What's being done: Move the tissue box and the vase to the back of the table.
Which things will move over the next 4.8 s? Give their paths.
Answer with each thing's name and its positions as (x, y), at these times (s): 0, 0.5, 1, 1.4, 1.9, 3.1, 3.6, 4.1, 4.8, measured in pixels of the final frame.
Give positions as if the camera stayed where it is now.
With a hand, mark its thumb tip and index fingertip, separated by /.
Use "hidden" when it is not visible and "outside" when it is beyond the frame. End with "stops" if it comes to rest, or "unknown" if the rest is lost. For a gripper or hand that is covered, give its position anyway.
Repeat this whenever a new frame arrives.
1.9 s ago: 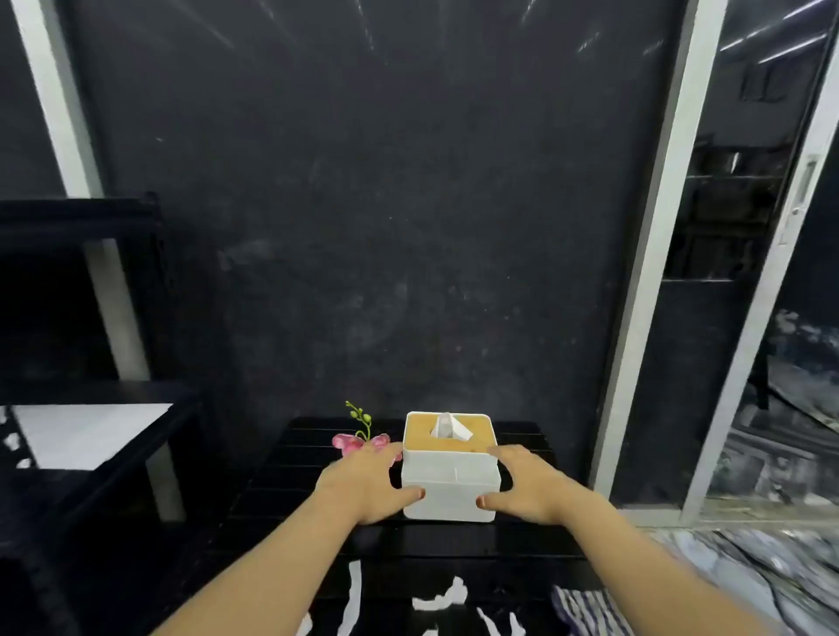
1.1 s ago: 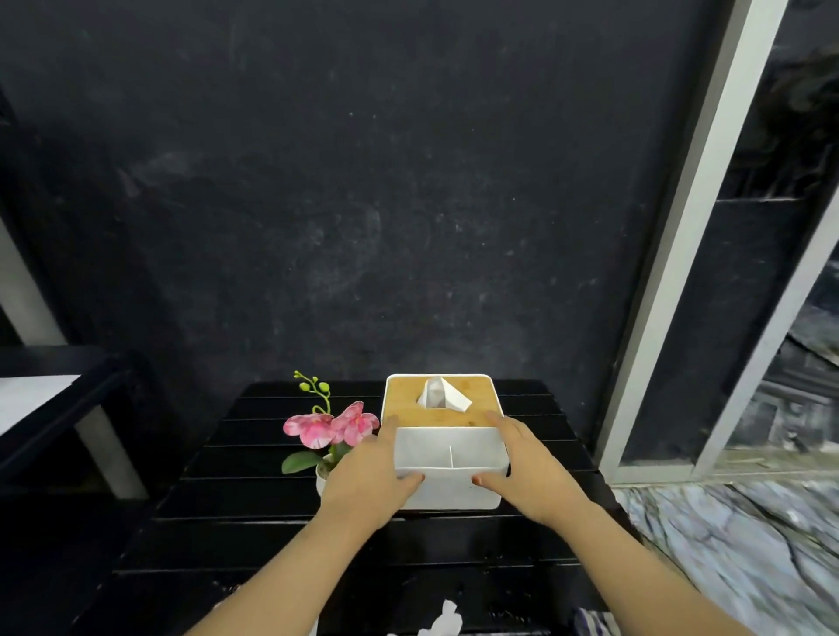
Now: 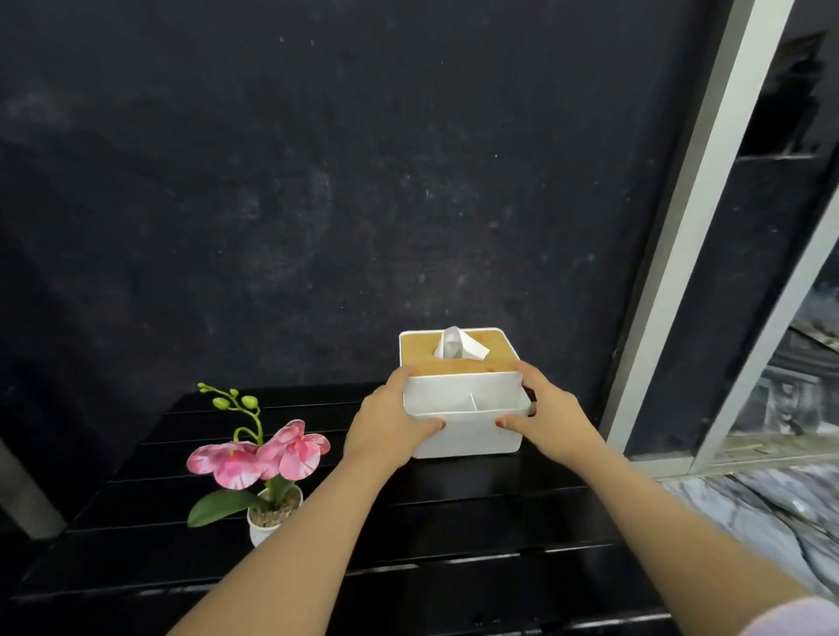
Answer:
small white vase with pink orchid: (269, 492) (269, 492) (269, 492) (269, 492) (269, 492) (295, 458) (350, 397) (360, 379) (358, 383)
left hand: (444, 418)/(412, 362) (440, 405)/(410, 353) (434, 454)/(404, 386) (383, 591)/(352, 513) (342, 587)/(310, 521) (321, 478)/(293, 466) (367, 413)/(352, 413) (375, 398)/(354, 393) (349, 454)/(322, 421)
right hand: (495, 416)/(510, 359) (490, 400)/(504, 351) (492, 416)/(527, 359) (409, 570)/(430, 490) (400, 585)/(422, 514) (388, 597)/(409, 532) (384, 595)/(406, 586) (387, 607)/(409, 584) (404, 576)/(426, 509)

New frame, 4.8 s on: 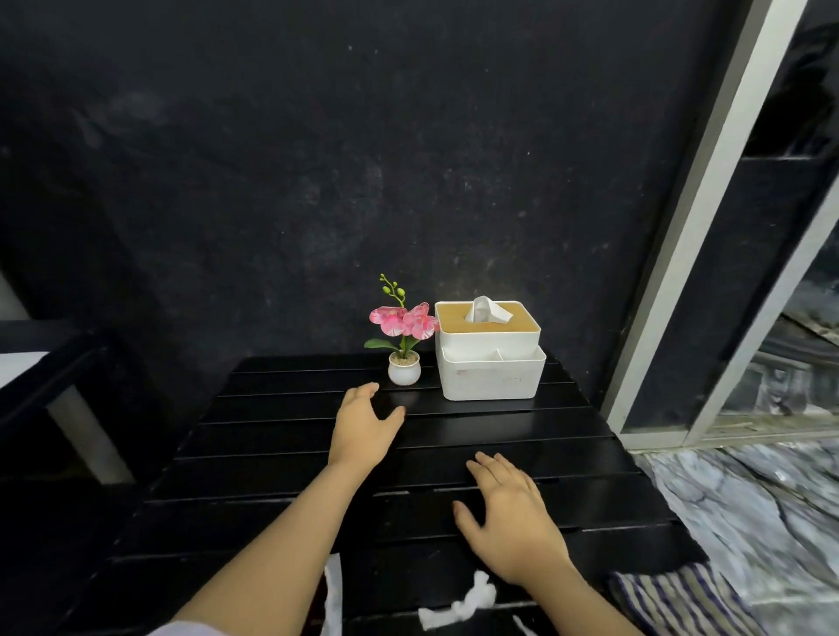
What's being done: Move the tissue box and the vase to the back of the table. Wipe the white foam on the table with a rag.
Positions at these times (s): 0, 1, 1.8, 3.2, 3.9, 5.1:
blue and white striped rag: (682, 602) outside outside (649, 594) (428, 599) (339, 539)
white foam scraps: (459, 605) (459, 605) (459, 605) (459, 605) outside outside
left hand: (401, 405)/(374, 379) outside outside (185, 596)/(186, 537) (184, 593)/(186, 534) (200, 539)/(203, 487)
right hand: (454, 494)/(467, 448) outside/(628, 630) outside (640, 575)/(635, 538) (421, 586)/(409, 530) (332, 536)/(304, 511)

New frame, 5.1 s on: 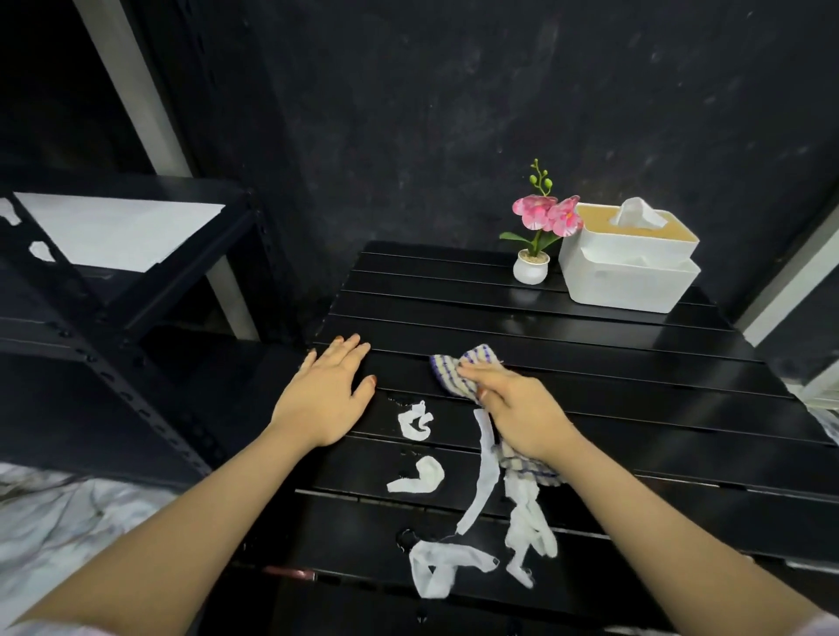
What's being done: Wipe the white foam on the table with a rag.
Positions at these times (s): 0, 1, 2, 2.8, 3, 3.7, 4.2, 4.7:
blue and white striped rag: (488, 393) (613, 455) (644, 539) (684, 606) outside (731, 586) (508, 543) (388, 503)
white foam scraps: (485, 496) (459, 562) (459, 562) (459, 562) (459, 562) (459, 562) (432, 562) (336, 527)
left hand: (371, 371)/(366, 334) (361, 392)/(357, 351) (327, 512)/(321, 442) (324, 508)/(320, 443) (305, 500)/(302, 439) (300, 515)/(297, 451) stops
right hand: (485, 389)/(457, 366) (635, 412)/(608, 382) (650, 552)/(619, 496) (711, 546)/(658, 494) outside (737, 597)/(737, 531) (503, 579)/(512, 492) (378, 523)/(396, 467)

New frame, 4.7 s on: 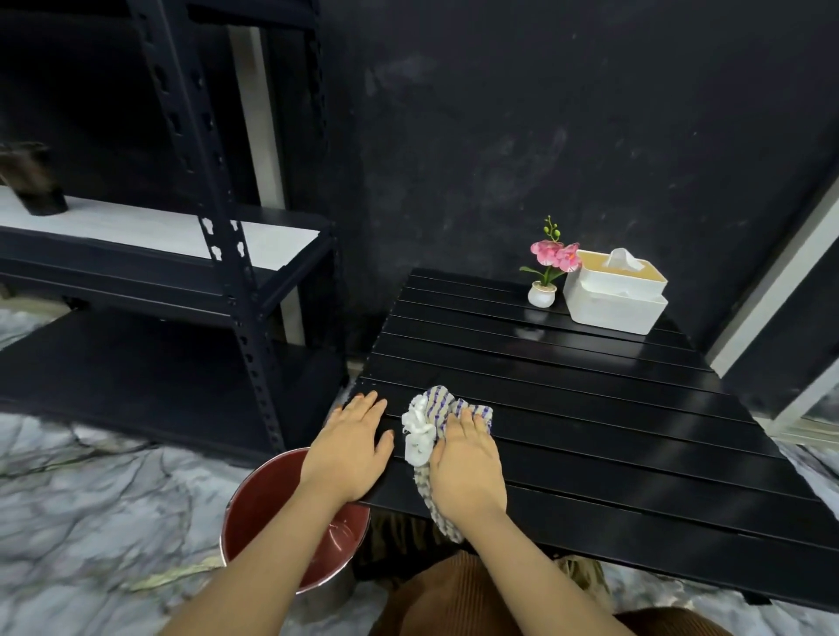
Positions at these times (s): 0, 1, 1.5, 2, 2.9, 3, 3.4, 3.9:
blue and white striped rag: (447, 426) (467, 384) (421, 376) (467, 400) (565, 446) (540, 437) (478, 423) (453, 414)
right hand: (443, 434)/(451, 406) (467, 371)/(457, 353) (423, 378)/(406, 363) (473, 366)/(458, 353) (561, 454)/(572, 426) (539, 448)/(547, 422) (483, 426)/(488, 393) (459, 422)/(456, 395)

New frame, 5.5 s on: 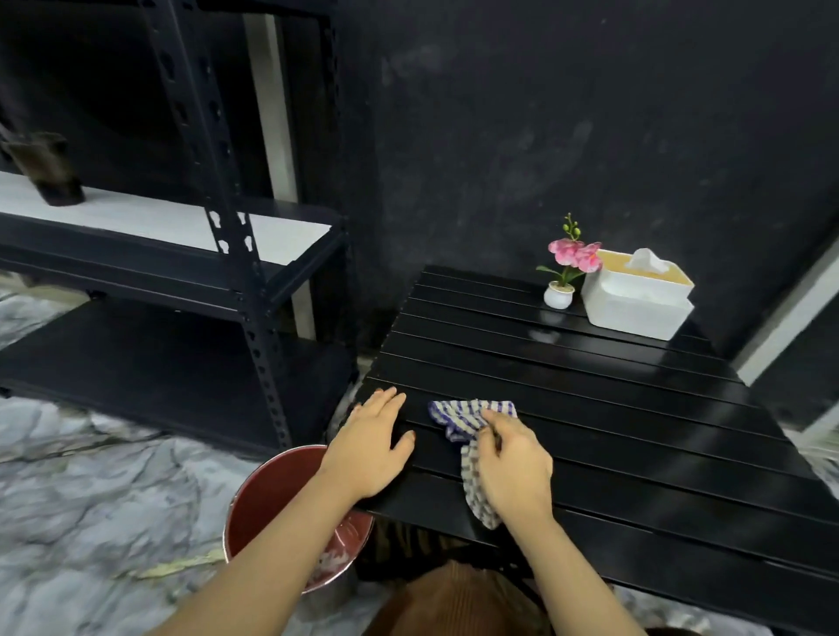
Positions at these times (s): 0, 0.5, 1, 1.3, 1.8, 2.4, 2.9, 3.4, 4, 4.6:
blue and white striped rag: (472, 435) (460, 418) (568, 466) (526, 432) (609, 469) (630, 481) (762, 474) (675, 438) (623, 396) (558, 419)
left hand: (413, 427)/(403, 384) (417, 427)/(408, 387) (417, 429)/(408, 389) (417, 428)/(409, 389) (416, 429)/(410, 389) (417, 430)/(410, 391) (433, 396)/(423, 361) (434, 394)/(424, 361) stops
right hand: (489, 427)/(482, 409) (454, 423)/(455, 396) (570, 476)/(564, 449) (530, 436)/(528, 413) (618, 480)/(611, 456) (639, 499)/(617, 474) (771, 489)/(762, 458) (683, 450)/(667, 429) (627, 399)/(620, 385) (567, 425)/(552, 401)

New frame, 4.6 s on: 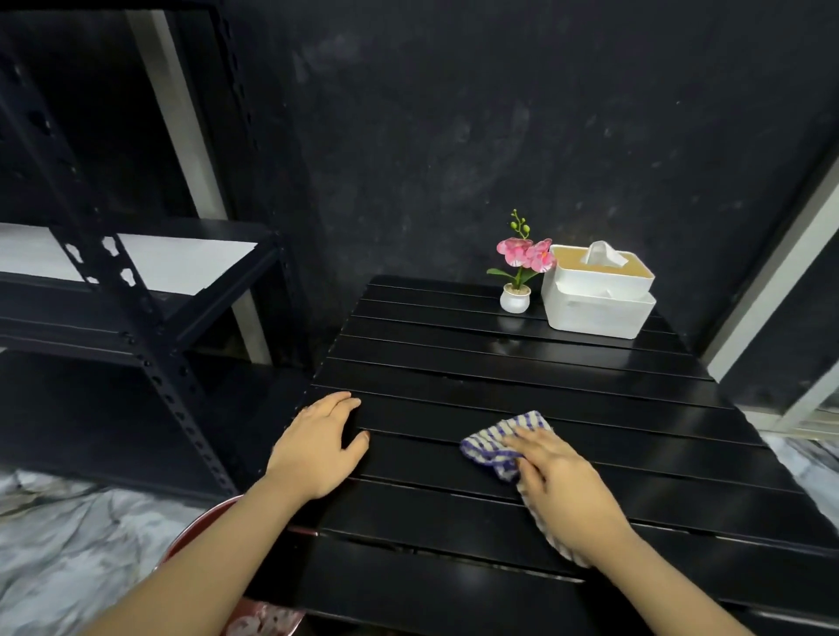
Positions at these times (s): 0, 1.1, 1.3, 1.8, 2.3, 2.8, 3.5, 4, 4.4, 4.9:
blue and white striped rag: (507, 450) (415, 411) (470, 437) (552, 455) (513, 453) (422, 505) (423, 428) (328, 491) (330, 537) (468, 435)
left hand: (368, 427)/(359, 390) (371, 405)/(363, 368) (370, 405)/(362, 370) (365, 437)/(357, 395) (347, 477)/(339, 423) (347, 472)/(338, 422) (343, 404)/(338, 369) stops
right hand: (518, 456)/(501, 427) (419, 415)/(415, 381) (475, 441)/(464, 413) (560, 467)/(551, 437) (516, 467)/(513, 449) (430, 523)/(416, 489) (427, 428)/(422, 405) (342, 508)/(321, 491) (349, 564)/(317, 542) (474, 440)/(468, 416)

